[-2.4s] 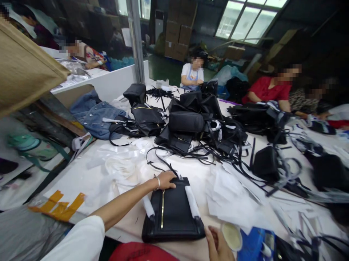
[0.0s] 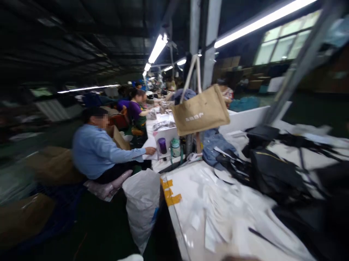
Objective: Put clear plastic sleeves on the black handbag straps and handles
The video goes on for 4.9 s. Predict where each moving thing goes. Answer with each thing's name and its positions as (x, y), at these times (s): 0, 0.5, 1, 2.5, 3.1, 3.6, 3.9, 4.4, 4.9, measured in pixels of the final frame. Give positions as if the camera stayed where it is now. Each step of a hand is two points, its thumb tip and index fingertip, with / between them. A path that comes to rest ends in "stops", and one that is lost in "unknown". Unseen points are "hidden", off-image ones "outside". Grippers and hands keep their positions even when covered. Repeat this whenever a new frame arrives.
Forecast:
black handbag with white-wrapped handles: hidden hidden hidden (314, 257) (314, 257) (314, 257) (321, 251) outside (342, 225)

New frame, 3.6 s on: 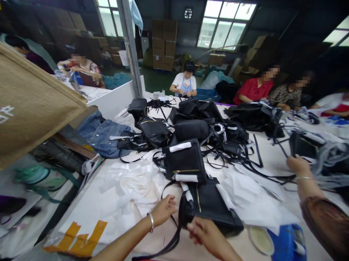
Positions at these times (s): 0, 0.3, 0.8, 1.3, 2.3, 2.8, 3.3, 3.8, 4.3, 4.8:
black handbag with white-wrapped handles: (184, 162) (183, 159) (195, 147) (184, 138) (166, 132) stops
left hand: (176, 208)/(176, 199) (173, 212)/(174, 209) (167, 186)/(168, 187) (170, 149)/(167, 147) (162, 125)/(162, 127) (153, 124)/(153, 127) (156, 220)/(158, 221) (160, 230)/(163, 226) (152, 217)/(158, 206) (139, 200)/(145, 188)
right hand: (191, 224)/(192, 234) (196, 168)/(203, 160) (209, 148)/(209, 147) (194, 144)/(194, 144) (171, 133)/(172, 138) (192, 169)/(191, 173) (179, 251)/(178, 248) (175, 234)/(173, 233) (166, 202)/(163, 200) (163, 217)/(162, 219)

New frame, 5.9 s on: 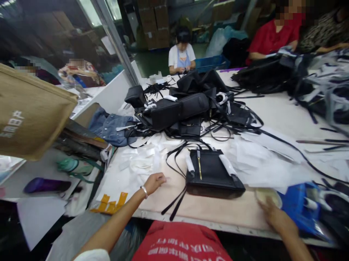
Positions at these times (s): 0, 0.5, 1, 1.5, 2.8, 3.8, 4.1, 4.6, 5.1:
clear plastic sleeve: (162, 178) (149, 179) (153, 183) (154, 181) (154, 177) (146, 182) (144, 183) (145, 183) (150, 183)
left hand: (166, 180)/(164, 184) (153, 179)/(153, 182) (152, 182)/(152, 184) (153, 182)/(157, 177) (148, 169)/(149, 172) (152, 179)/(151, 181) (149, 180)/(148, 182) (148, 179)/(146, 182) (151, 181)/(150, 185)

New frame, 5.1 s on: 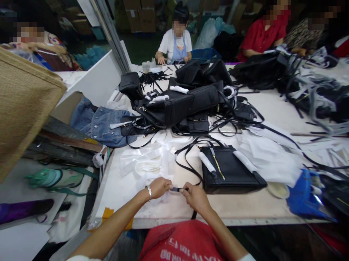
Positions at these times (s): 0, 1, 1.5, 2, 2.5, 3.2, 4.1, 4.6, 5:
clear plastic sleeve: (170, 190) (176, 185) (178, 187) (179, 183) (182, 186) (180, 189) (180, 185) stops
left hand: (171, 187)/(170, 192) (180, 179)/(180, 184) (182, 178)/(183, 183) (180, 177)/(180, 174) (182, 184)/(182, 183) (181, 186)/(180, 187) (181, 182)/(180, 182) (180, 182)/(180, 183) (178, 182)/(177, 184)
right hand: (182, 190)/(184, 192) (188, 189)/(185, 186) (184, 188)/(182, 185) (190, 186)/(190, 183) (187, 180)/(187, 185) (185, 184)/(184, 185) (184, 177)/(186, 183) (183, 181)/(182, 184) (181, 188)/(184, 183)

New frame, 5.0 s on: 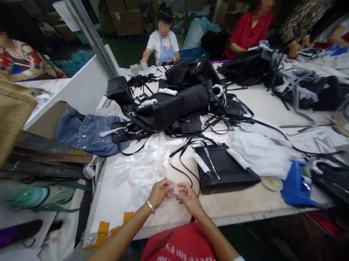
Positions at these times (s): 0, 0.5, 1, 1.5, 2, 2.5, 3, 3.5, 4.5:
clear plastic sleeve: (173, 191) (170, 183) (170, 183) (170, 183) (170, 183) (170, 183) (170, 183) (170, 183) (162, 178)
clear plastic sleeve: hidden (162, 198) (161, 203) (163, 202) (168, 199) (171, 199) (174, 199) (179, 197) (178, 191)
left hand: (173, 187)/(172, 189) (170, 191)/(169, 191) (166, 196)/(166, 196) (168, 197)/(167, 198) (170, 195)/(168, 197) (172, 196)/(170, 196) (175, 196)/(175, 198) (181, 198)/(182, 201) (180, 185)/(182, 187)
right hand: (177, 193)/(179, 187) (193, 217)/(198, 214) (191, 196)/(193, 198) (179, 191)/(181, 188) (177, 195)/(179, 190) (180, 195)/(180, 191) (184, 192)/(182, 189) (190, 195)/(187, 192) (189, 192)/(189, 192)

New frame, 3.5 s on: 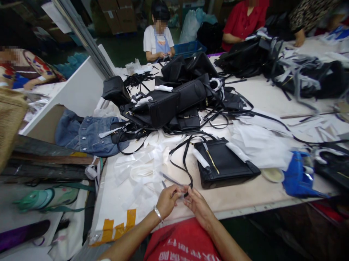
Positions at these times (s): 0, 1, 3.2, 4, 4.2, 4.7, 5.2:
black handbag with gold zipper and long straps: (225, 163) (225, 162) (242, 179) (264, 187) (268, 187) (268, 187) (269, 183)
clear plastic sleeve: (169, 178) (162, 175) (221, 232) outside outside outside outside
clear plastic sleeve: (179, 193) (178, 187) (220, 235) outside outside outside outside
left hand: (180, 193)/(181, 196) (180, 181)/(182, 183) (173, 167)/(172, 160) (219, 255)/(219, 249) (228, 256)/(226, 248) (237, 250)/(231, 243) (236, 256)/(229, 254)
right hand: (189, 190)/(187, 187) (188, 187)/(189, 188) (236, 208)/(232, 205) (223, 200)/(220, 197) (229, 201)/(223, 193) (235, 207)/(224, 203) (233, 207)/(222, 205)

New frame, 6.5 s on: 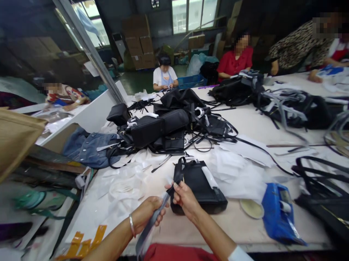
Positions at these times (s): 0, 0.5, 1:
black handbag with gold zipper and long straps: (198, 187) (191, 179) (204, 173)
clear plastic sleeve: (152, 223) (150, 210) (177, 200)
clear plastic sleeve: (151, 225) (149, 212) (177, 201)
left hand: (165, 198)/(168, 205) (161, 191)/(165, 198) (177, 180)/(185, 189)
right hand: (176, 184)/(175, 185) (173, 174)/(172, 177) (190, 169)/(187, 169)

